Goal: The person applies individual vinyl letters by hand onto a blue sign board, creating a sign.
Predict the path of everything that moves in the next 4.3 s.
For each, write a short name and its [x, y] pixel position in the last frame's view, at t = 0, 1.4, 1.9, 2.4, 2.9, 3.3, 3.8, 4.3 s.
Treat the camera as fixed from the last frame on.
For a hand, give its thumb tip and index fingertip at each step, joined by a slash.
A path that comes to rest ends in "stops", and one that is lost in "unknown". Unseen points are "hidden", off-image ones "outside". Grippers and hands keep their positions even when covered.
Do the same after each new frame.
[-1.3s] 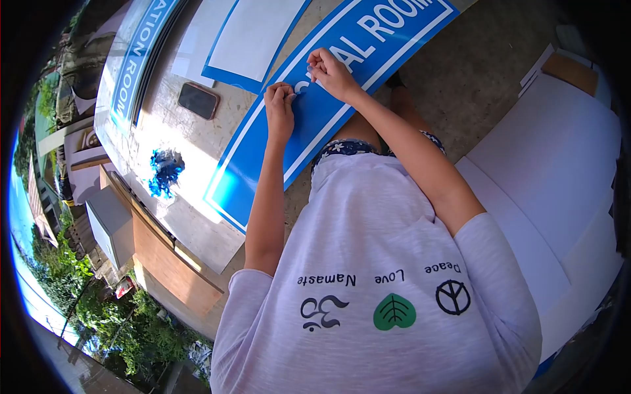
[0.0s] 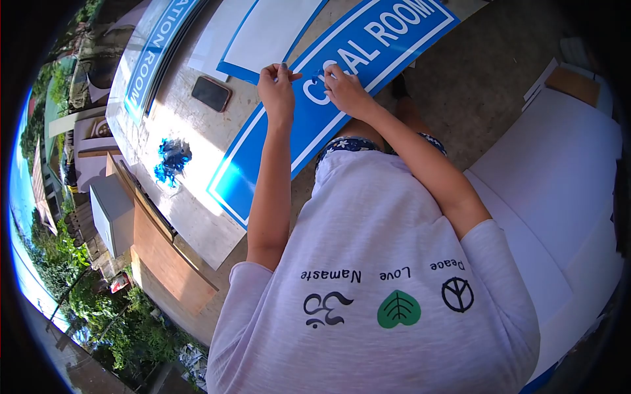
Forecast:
blue vinyl letter G cutout: [314, 79] [315, 79] [313, 69] [306, 87] [313, 77] [189, 94] [164, 168] hidden
left hand: [286, 66]/[287, 69] [315, 112]/[299, 101] [315, 112]/[298, 101] [300, 93]/[296, 85] [303, 80]/[301, 75] [184, 101]/[180, 108] [167, 172]/[164, 174] [182, 172]/[164, 174]
right hand: [327, 90]/[326, 84] [318, 80]/[320, 79] [314, 72]/[313, 73] [313, 87]/[314, 85] [344, 80]/[345, 78] [345, 87]/[345, 84] [348, 93]/[347, 91] [347, 95]/[346, 91]

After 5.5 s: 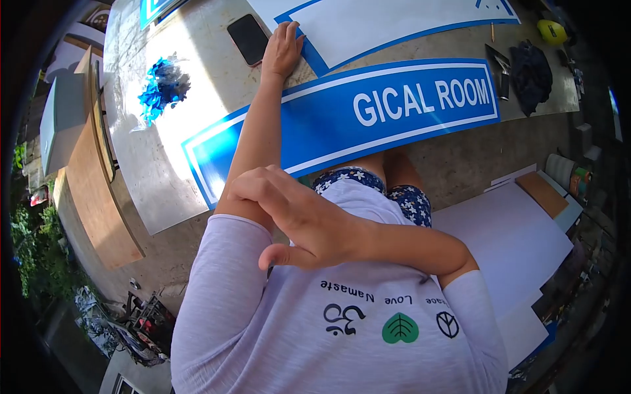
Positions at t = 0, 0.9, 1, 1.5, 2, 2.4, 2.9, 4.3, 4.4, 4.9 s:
left hand: [303, 35]/[297, 23] [293, 34]/[281, 19] stops
right hand: [256, 254]/[239, 179] [337, 109]/[333, 100] [338, 110]/[333, 100] [339, 108]/[333, 99] [338, 106]/[333, 99] [336, 107]/[333, 102] [336, 106]/[330, 98] [331, 104]/[330, 100] [333, 104]/[332, 100] [342, 106]/[343, 107]

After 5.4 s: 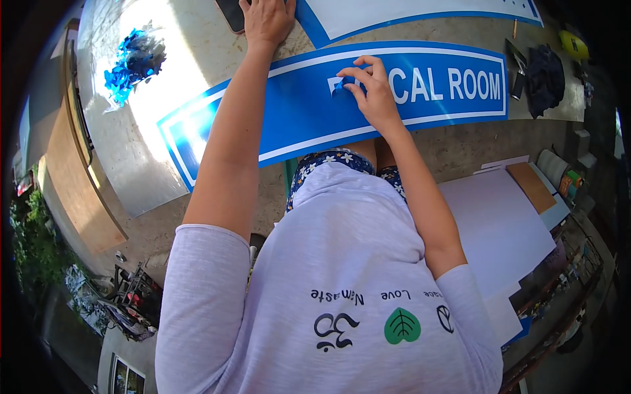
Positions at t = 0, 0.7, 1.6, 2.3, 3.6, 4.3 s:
blue vinyl letter R cutout: [338, 88] [338, 89] [353, 109] [361, 119] [110, 78] hidden
left hand: outside [315, 95]/[312, 86] [317, 96]/[314, 83] [343, 118]/[336, 106] [116, 76]/[86, 88] [229, 23]/[207, 11]
right hand: [348, 83]/[343, 76] [344, 88]/[347, 88] [358, 110]/[360, 109] [377, 120]/[376, 115] [431, 135]/[440, 119] [339, 97]/[339, 89]

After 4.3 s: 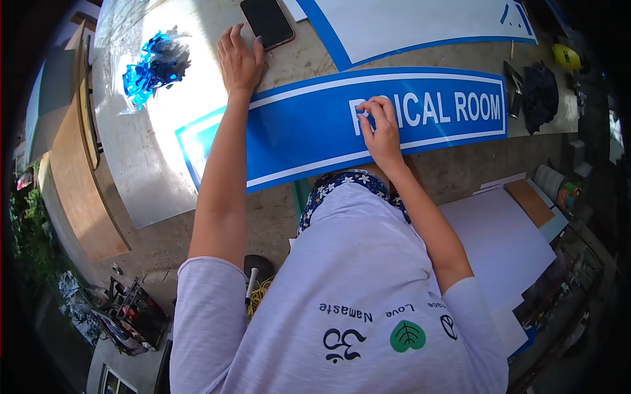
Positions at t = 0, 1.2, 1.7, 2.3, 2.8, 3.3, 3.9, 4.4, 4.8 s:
blue vinyl letter U cutout: hidden hidden hidden hidden [346, 119] [344, 122] [351, 104] [365, 91] [368, 112]
left hand: [259, 38]/[239, 24] [259, 40]/[242, 21] [259, 39]/[242, 20] [260, 39]/[242, 21] [261, 39]/[254, 26] [345, 144]/[334, 135] [315, 115]/[311, 113] [310, 114]/[308, 115] [333, 97]/[344, 114]
right hand: [361, 118]/[361, 111] [345, 108]/[343, 99] [345, 107]/[345, 102] [339, 102]/[342, 99] [347, 123]/[349, 121] [343, 114]/[345, 118] [355, 88]/[348, 92] [383, 76]/[373, 76] [396, 103]/[386, 98]

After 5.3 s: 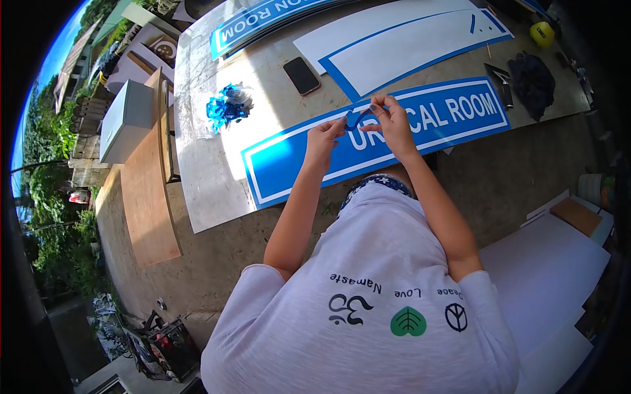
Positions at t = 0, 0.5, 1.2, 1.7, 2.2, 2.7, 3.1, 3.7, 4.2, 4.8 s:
blue vinyl letter U cutout: [354, 118] [247, 98] hidden hidden hidden hidden hidden hidden hidden hidden
left hand: [342, 117]/[346, 126] [244, 101]/[241, 102] [212, 113]/[196, 117] [213, 167]/[198, 174] [216, 162]/[199, 168] stops
right hand: [371, 103]/[367, 104] [390, 113]/[391, 108] [415, 133]/[415, 128] [388, 145]/[387, 143] [338, 131]/[338, 128] stops

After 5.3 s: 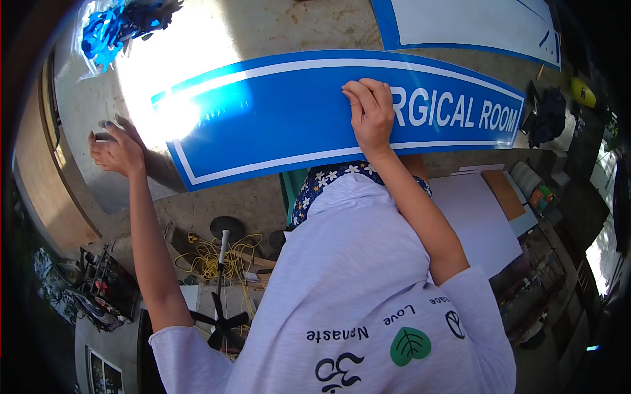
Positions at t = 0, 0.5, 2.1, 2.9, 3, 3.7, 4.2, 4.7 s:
blue vinyl letter S cutout: hidden hidden hidden [343, 94] [342, 96] [356, 118] [360, 116] [349, 124]
right hand: [347, 90]/[349, 84] [348, 90]/[352, 86] [359, 85]/[361, 82] [346, 92]/[350, 91] [347, 94]/[351, 93] [367, 117]/[368, 114] [370, 118]/[365, 115] [381, 128]/[369, 122]

